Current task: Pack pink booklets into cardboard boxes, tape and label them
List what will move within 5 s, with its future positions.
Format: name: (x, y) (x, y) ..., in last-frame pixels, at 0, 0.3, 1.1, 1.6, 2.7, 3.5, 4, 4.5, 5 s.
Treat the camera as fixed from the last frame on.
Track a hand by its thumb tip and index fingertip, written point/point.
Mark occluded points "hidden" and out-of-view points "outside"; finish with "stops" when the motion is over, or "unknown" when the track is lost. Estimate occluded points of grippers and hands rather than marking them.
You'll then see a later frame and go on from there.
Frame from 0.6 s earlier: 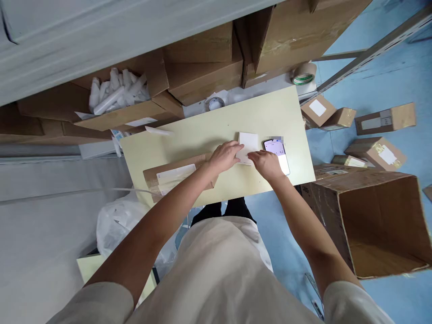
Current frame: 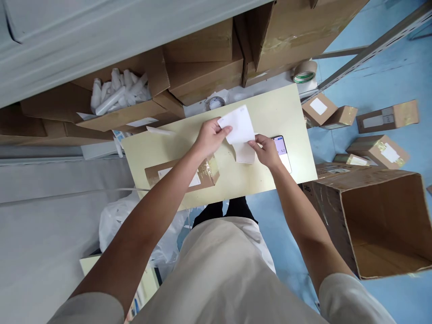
white adhesive label: (236, 124) (212, 121) (211, 116) (186, 192) (47, 304) (80, 241) (163, 178) (175, 173) (129, 229)
left hand: (232, 127)/(233, 122) (240, 136)/(250, 139) (223, 106)/(226, 109) (170, 185)/(178, 169) outside/(91, 303) (90, 265)/(107, 258) (71, 186)/(80, 187) unknown
right hand: (249, 142)/(248, 140) (238, 140)/(238, 144) (248, 144)/(251, 131) (199, 186)/(213, 155) (85, 322)/(67, 318) (93, 270)/(109, 255) (187, 186)/(196, 185) (184, 183)/(191, 182) (130, 252)/(142, 232)

